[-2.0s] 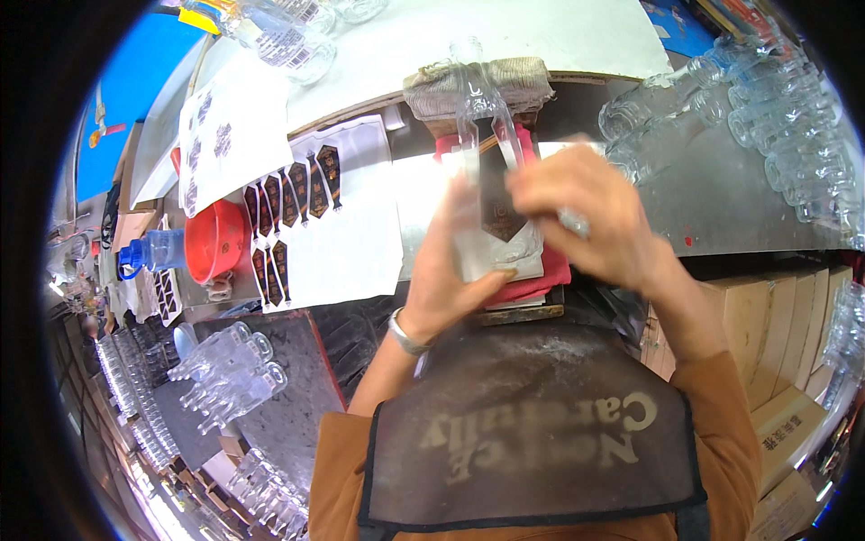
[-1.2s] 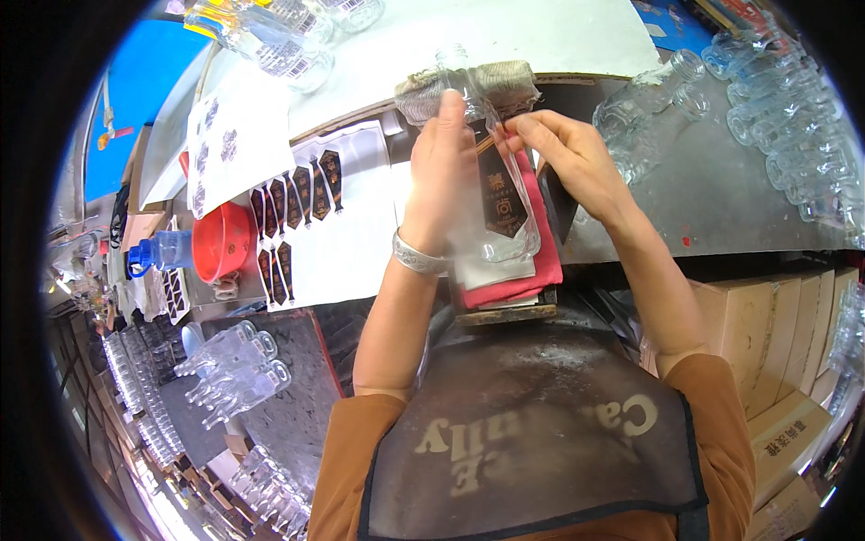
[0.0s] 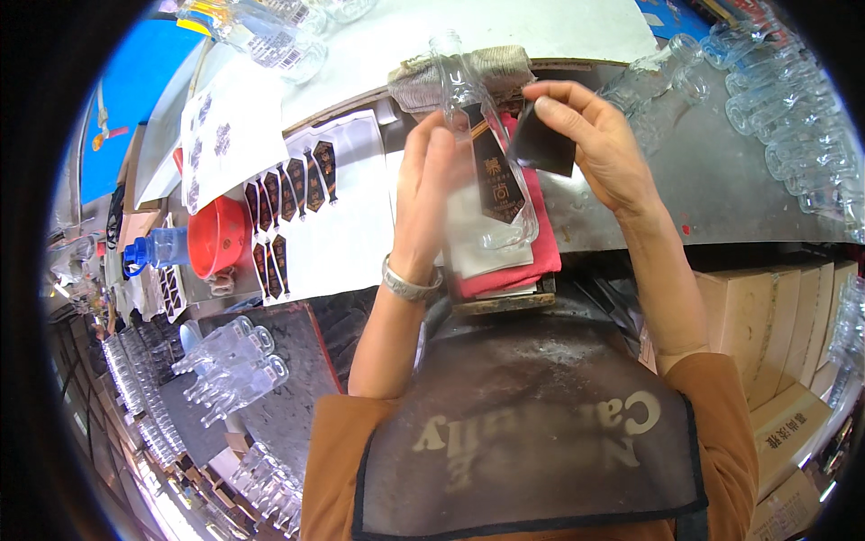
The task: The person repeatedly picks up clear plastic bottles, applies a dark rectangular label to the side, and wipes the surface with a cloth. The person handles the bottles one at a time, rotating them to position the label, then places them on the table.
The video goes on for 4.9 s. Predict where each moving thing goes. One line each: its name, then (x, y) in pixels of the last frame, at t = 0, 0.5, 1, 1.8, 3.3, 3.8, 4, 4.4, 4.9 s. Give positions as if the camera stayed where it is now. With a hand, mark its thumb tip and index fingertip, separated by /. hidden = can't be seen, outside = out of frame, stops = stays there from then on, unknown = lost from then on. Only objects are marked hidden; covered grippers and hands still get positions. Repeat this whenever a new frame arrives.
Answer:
black squeegee card: (543, 143) (502, 63) (557, 140) (543, 167) hidden (513, 198) (506, 198) (504, 103) (574, 236)
left hand: (441, 131)/(447, 113) (498, 220)/(418, 133) (456, 81)/(462, 124) (439, 91)/(479, 123) (425, 161)/(425, 132) (483, 260)/(422, 159) (515, 248)/(447, 156) (506, 241)/(432, 143) (526, 252)/(448, 147)
right hand: (539, 104)/(524, 91) (503, 62)/(484, 33) (537, 71)/(519, 91) (468, 88)/(493, 130) (504, 224)/(472, 218) (535, 197)/(510, 178) (548, 215)/(530, 200) (514, 107)/(497, 75) (555, 168)/(524, 197)

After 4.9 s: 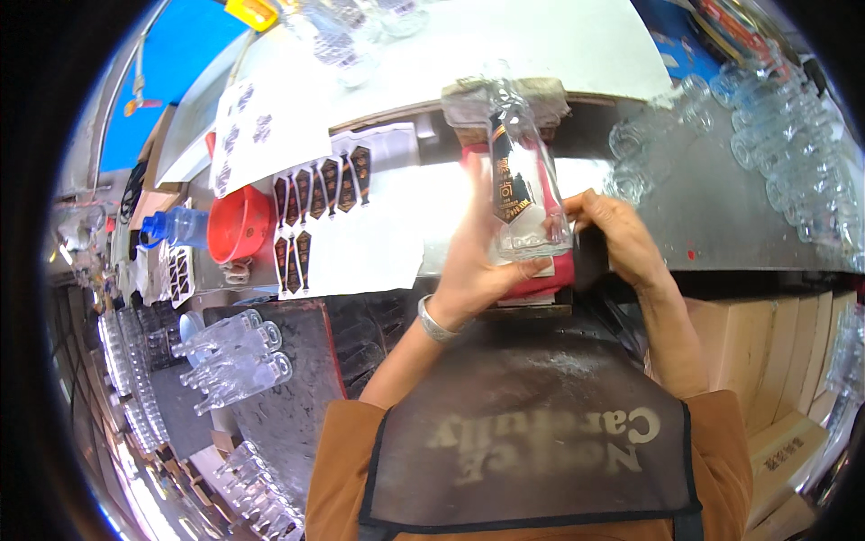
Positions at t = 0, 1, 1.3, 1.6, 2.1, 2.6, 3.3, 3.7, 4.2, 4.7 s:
black squeegee card: (592, 250) hidden hidden hidden hidden (578, 247) (585, 202) (566, 150) (543, 121) (516, 90)
transparent barcode label: hidden (288, 134) (292, 150) (451, 111) (517, 179) (516, 181) (520, 184) (521, 184) (523, 186) (532, 181)
left hand: (550, 260)/(484, 162) (322, 154)/(292, 138) (292, 166)/(287, 156) (474, 190)/(454, 131) (513, 207)/(514, 155) (506, 199)/(503, 150) (514, 200)/(505, 149) (513, 200)/(504, 150) (519, 251)/(465, 163) (529, 246)/(448, 165)
right hand: (579, 187)/(549, 213) (588, 233)/(588, 205) (556, 264)/(560, 194) (550, 254)/(553, 191) (544, 252)/(550, 189) (531, 180)/(531, 158) (605, 165)/(582, 165) (566, 150)/(563, 115) (543, 173)/(519, 160) (520, 138)/(504, 119)

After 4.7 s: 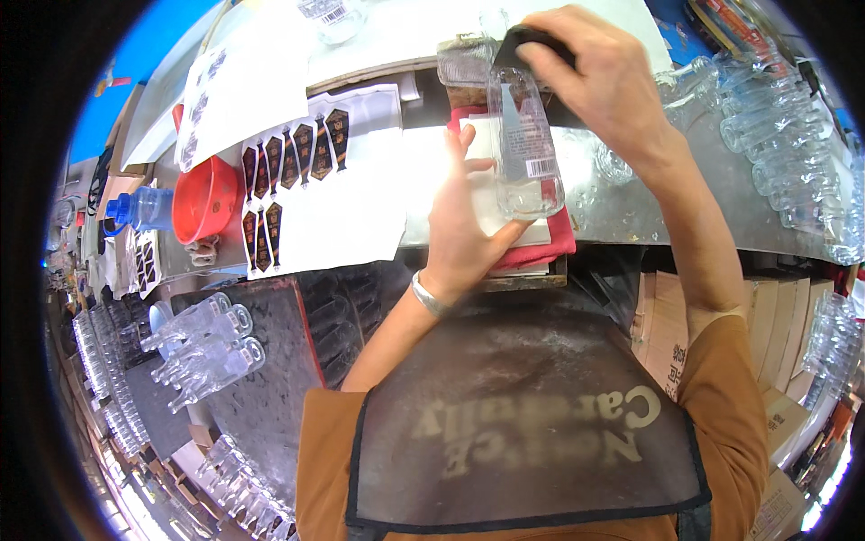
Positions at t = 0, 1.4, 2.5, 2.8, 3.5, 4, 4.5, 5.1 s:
clear bottle: (520, 128) (493, 148) outside outside hidden hidden hidden hidden
clear bottle: (673, 119) (673, 119) (673, 119) (667, 137) (523, 134) stops
clear bottle: (679, 84) (679, 84) (679, 84) (679, 84) (663, 102) (644, 94) stops
black squeegee card: (527, 49) hidden (699, 182) (699, 189) (675, 147) (717, 137) (671, 152) (651, 198)
transparent barcode label: (531, 146) (495, 158) outside outside hidden hidden hidden hidden
left hand: (523, 214)/(443, 124) (501, 50)/(469, 11) unknown
right hand: (526, 98)/(512, 77) (526, 262)/(514, 246) (692, 119)/(712, 82) (696, 110)/(707, 78) (681, 77)/(708, 49) (707, 63)/(727, 41) (670, 82)/(687, 68) (668, 130)/(668, 111)

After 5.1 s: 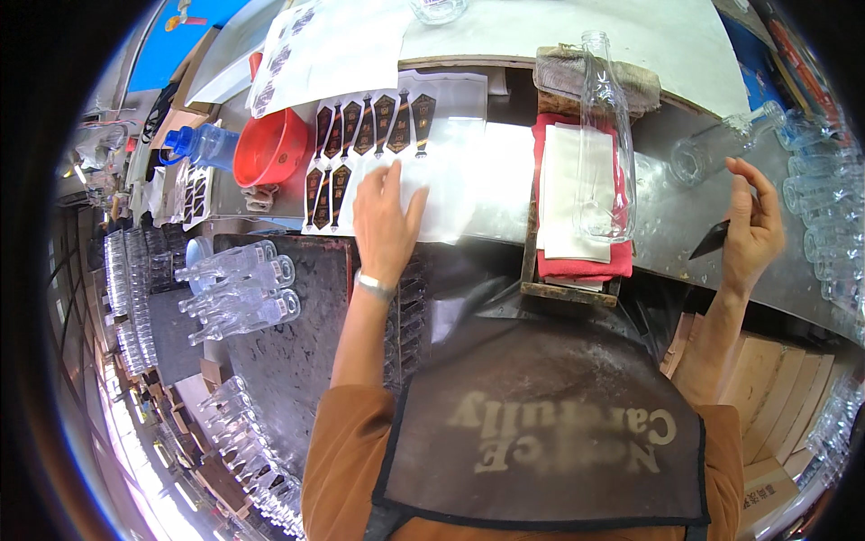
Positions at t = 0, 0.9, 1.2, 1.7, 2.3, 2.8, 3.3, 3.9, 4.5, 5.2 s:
black squeegee card: (710, 241) (677, 271) hidden hidden hidden (626, 255) (632, 258) stops
dark tie-shaped label: (422, 119) (428, 208) (431, 214) (620, 129) (612, 170) stops
left hand: (423, 190)/(397, 161) (462, 258)/(453, 213) (446, 244)/(455, 228) (583, 155)/(610, 138) (592, 179)/(610, 123) (589, 172)/(608, 110) (598, 175)/(592, 90) (580, 187)/(559, 123) (580, 185)/(561, 124) (576, 180)/(560, 125)
right hand: (737, 178)/(740, 159) (681, 208)/(688, 181) (606, 244)/(637, 176) (597, 245)/(626, 177) (609, 191)/(618, 152) (604, 187)/(615, 156) (612, 184)/(615, 146) (607, 193)/(612, 162) (608, 188)/(615, 158) (621, 182)/(612, 159)

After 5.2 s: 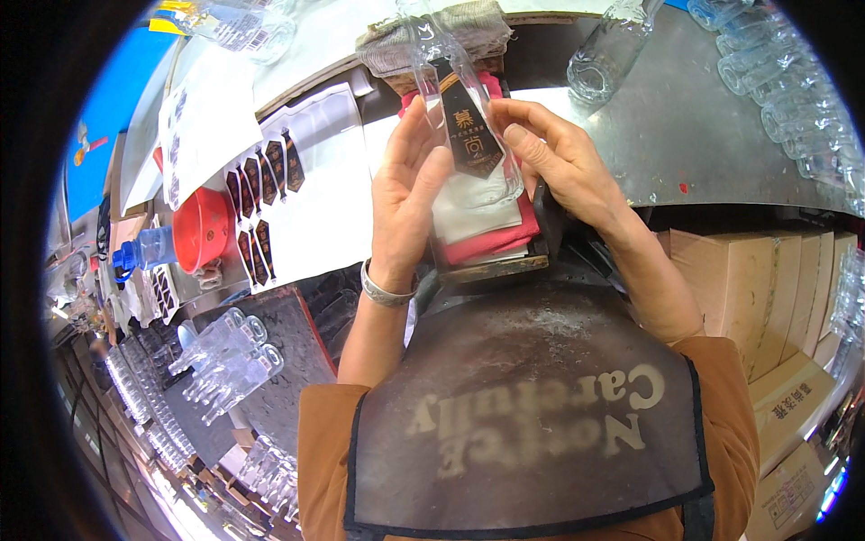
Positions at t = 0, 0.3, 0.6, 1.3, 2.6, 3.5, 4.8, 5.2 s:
black squeegee card: (549, 214) (545, 217) (545, 216) (547, 213) (516, 81) (498, 86) (515, 47) (430, 102)
left hand: (449, 152)/(419, 100) (456, 156)/(419, 100) (456, 155)/(420, 99) (441, 127)/(405, 66) (455, 122)/(401, 58) (393, 115)/(367, 73) (424, 58)/(427, 74) (501, 214)/(406, 106)
right hand: (501, 133)/(492, 110) (495, 147)/(490, 110) (495, 149)/(492, 110) (497, 148)/(492, 114) (519, 62)/(502, 47) (515, 99)/(481, 75) (521, 32)/(517, 13) (481, 118)/(447, 110)

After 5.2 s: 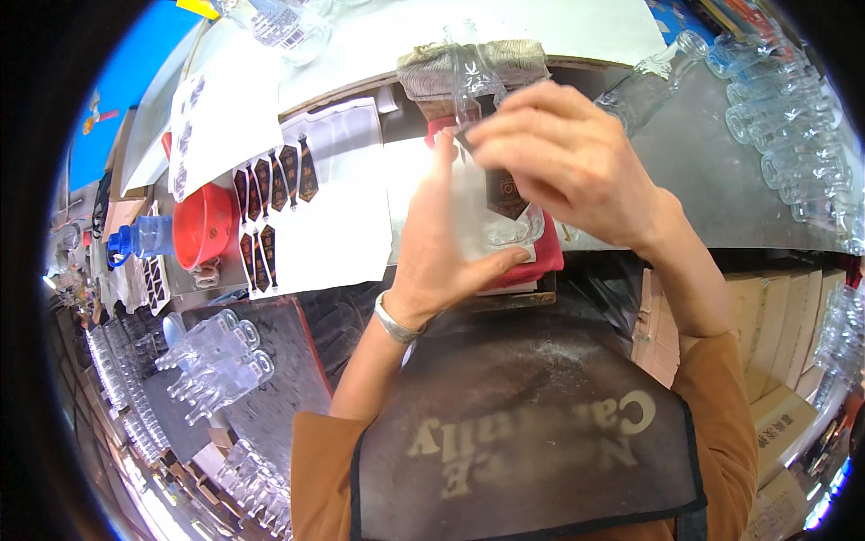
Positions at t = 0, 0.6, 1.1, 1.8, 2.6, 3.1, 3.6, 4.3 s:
black squeegee card: (470, 138) (481, 192) (540, 82) (535, 53) (557, 168) (552, 173) (552, 177) (504, 68)
dark tie-shaped label: (501, 179) (490, 159) (491, 163) (497, 165) stops
left hand: (517, 250)/(439, 135) (511, 254)/(434, 143) (509, 259)/(428, 139) (487, 219)/(430, 124) (447, 75)/(490, 110) (452, 86)/(500, 115) (452, 92)/(497, 107) (504, 253)/(442, 152)
right hand: (515, 160)/(489, 150) (510, 191)/(487, 167) (532, 122)/(523, 95) (538, 58)/(526, 23) (491, 80)/(502, 125) (485, 91)/(506, 133) (491, 98)/(500, 130) (506, 75)/(477, 49)

